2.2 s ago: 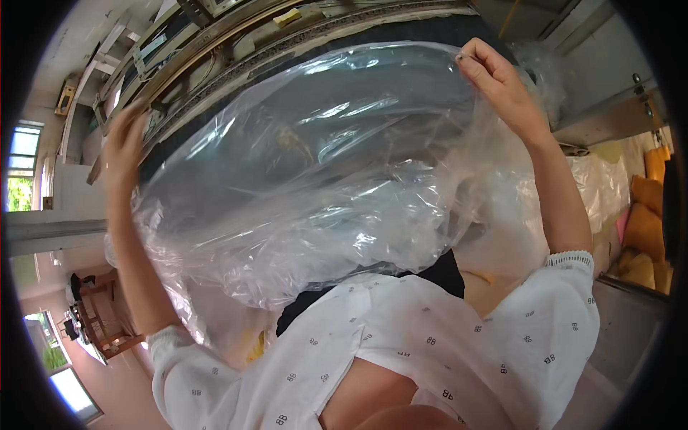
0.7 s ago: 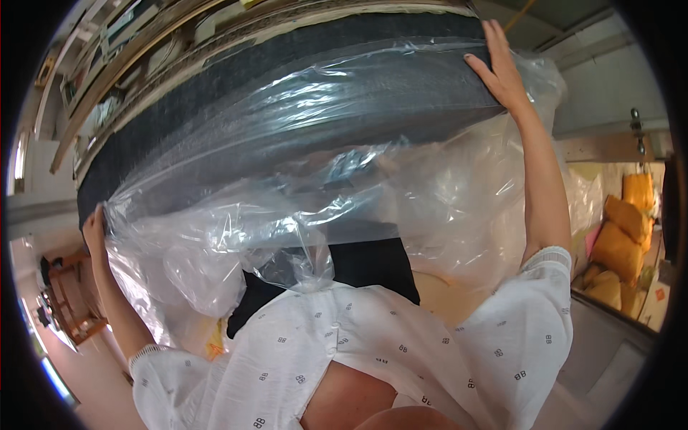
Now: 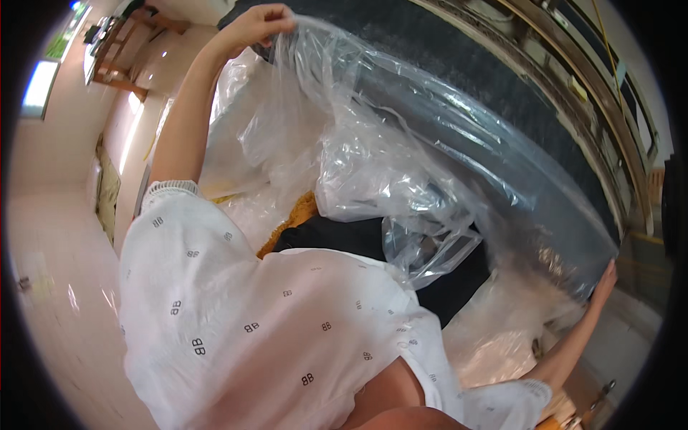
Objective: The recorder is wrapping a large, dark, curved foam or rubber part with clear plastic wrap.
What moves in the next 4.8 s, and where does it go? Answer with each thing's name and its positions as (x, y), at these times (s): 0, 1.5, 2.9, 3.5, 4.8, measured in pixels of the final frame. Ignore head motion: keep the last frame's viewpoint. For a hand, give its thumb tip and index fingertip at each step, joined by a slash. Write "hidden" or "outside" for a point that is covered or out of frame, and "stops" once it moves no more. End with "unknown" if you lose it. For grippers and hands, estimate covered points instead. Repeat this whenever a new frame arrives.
large clear plastic sheet: (409, 167) (507, 250) (486, 198) (473, 157) (435, 115)
left hand: (282, 26)/(283, 28) outside (190, 5)/(191, 7) (172, 3)/outside outside
right hand: (612, 253)/(615, 249) (582, 399)/(589, 385) (600, 246)/(600, 247) (649, 228)/(648, 224) (634, 221)/(631, 224)

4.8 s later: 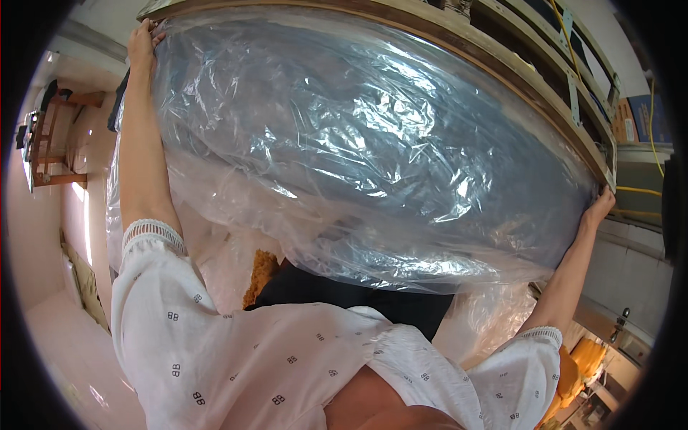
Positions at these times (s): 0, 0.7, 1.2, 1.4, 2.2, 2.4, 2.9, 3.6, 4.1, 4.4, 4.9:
large clear plastic sheet: (360, 156) (379, 184) (417, 221) (451, 244) (505, 286) (508, 276) (452, 291) (443, 222) (367, 205) (358, 177) (287, 187)
left hand: (148, 17)/(154, 21) (58, 110)/(60, 109) (135, 64)/(132, 52) (478, 134)/(488, 118) (565, 244)/(568, 239) (557, 192)/(555, 177) (134, 51)/(132, 49) (122, 80)/(117, 79) (163, 40)/(162, 40) (141, 41)/(138, 44) (141, 49)/(143, 47)
right hand: (608, 185)/(605, 187) (559, 204)/(552, 196) (538, 208)/(536, 196) (538, 225)/(541, 204) (579, 271)/(583, 265) (562, 281)/(563, 277) (563, 315)/(564, 315) (581, 228)/(586, 218) (596, 216)/(603, 209) (425, 268)/(407, 250) (390, 291)/(385, 259)

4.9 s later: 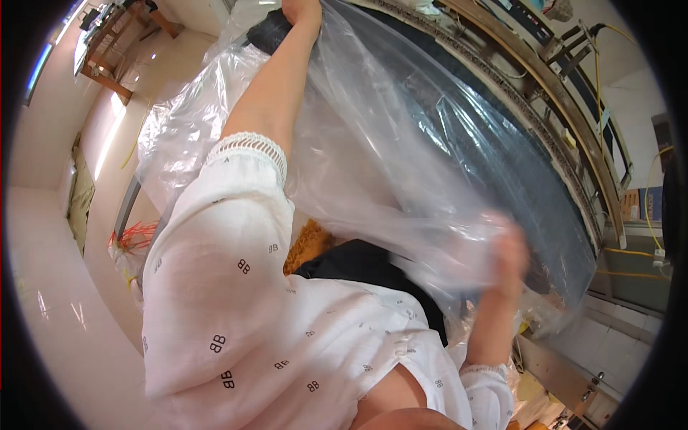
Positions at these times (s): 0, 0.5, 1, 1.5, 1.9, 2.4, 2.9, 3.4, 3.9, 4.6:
large clear plastic sheet: (414, 150) (427, 167) (460, 194) (484, 239) (464, 211) (468, 213) (449, 226) (444, 223) (448, 188) (446, 184)
left hand: outside outside outside outside outside outside outside (182, 2)/(186, 4) outside outside
right hand: (489, 238)/(483, 219) (588, 298)/(580, 289) (556, 341)/(554, 331) (592, 335)/(606, 333) (583, 281)/(594, 282) (598, 261)/(596, 259) (568, 285)/(566, 285) (566, 275)/(567, 276) (616, 255)/(618, 252) (601, 240)/(602, 244)

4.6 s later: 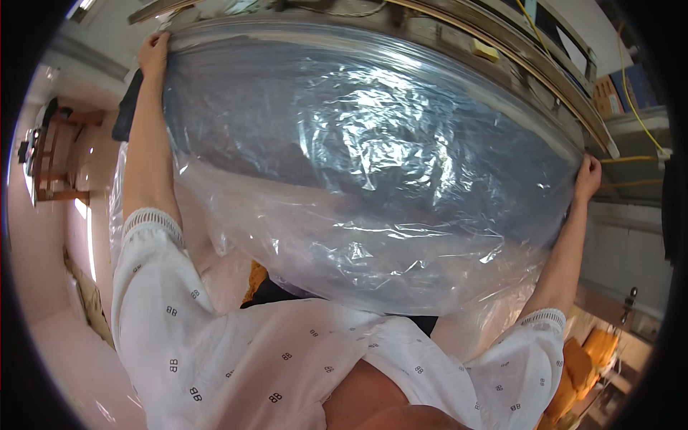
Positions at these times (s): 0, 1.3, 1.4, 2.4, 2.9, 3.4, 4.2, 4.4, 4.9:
large clear plastic sheet: (365, 172) (403, 211) (403, 211) (423, 249) (404, 237) (412, 235) (417, 230) (418, 216) (393, 178)
left hand: (168, 32)/(164, 34) (237, 37)/(238, 24) (304, 47)/(305, 34) (478, 339)/(499, 322) (474, 327)/(483, 319) (474, 324)/(500, 311) (477, 279)/(484, 270) (511, 222)/(499, 228) (472, 71)/(459, 61)
right hand: (587, 156)/(590, 159) (506, 311)/(506, 311) (497, 311)/(500, 311) (530, 328)/(512, 323) (528, 334)/(526, 317) (533, 322)/(538, 312) (562, 281)/(565, 278) (579, 223)/(580, 217) (536, 115)/(535, 115)

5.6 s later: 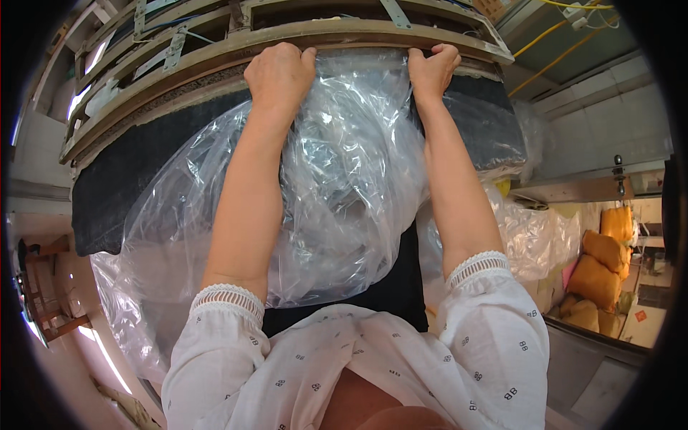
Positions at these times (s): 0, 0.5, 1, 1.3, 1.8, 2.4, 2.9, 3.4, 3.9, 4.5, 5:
large clear plastic sheet: (317, 183) (313, 172) (364, 219) (362, 213) (363, 214) (397, 214) (371, 208) (347, 229) (297, 188) (291, 175) (289, 171)
left hand: (314, 51)/(294, 64) (319, 43)/(308, 47) (366, 166)/(369, 158) (375, 211)/(380, 191) (274, 118)/(263, 112) (349, 131)/(322, 141) (185, 168)/(180, 172) (198, 272)/(192, 278) (105, 157)/(109, 152) (162, 88)/(154, 100) (142, 99)/(139, 114)
right hand: (415, 51)/(438, 51) (456, 51)/(453, 58) (512, 104)/(472, 88) (568, 163)/(559, 151) (547, 177)/(545, 172) (536, 155)/(537, 154) (477, 129)/(478, 129) (447, 105)/(454, 100) (460, 38)/(464, 37) (424, 48)/(434, 49) (448, 43)/(455, 54)

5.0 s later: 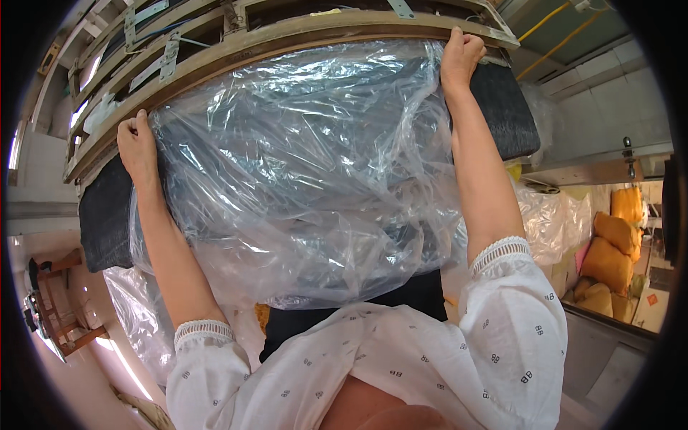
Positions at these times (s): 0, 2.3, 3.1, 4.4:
large clear plastic sheet: (301, 172) (302, 380) (367, 210) (381, 171)
left hand: (142, 111)/(141, 127) outside (94, 279)/(91, 277) (78, 207)/(77, 207)
right hand: (452, 30)/(459, 41) (463, 175)/(450, 175) (516, 110)/(522, 93) (577, 88)/(580, 88)

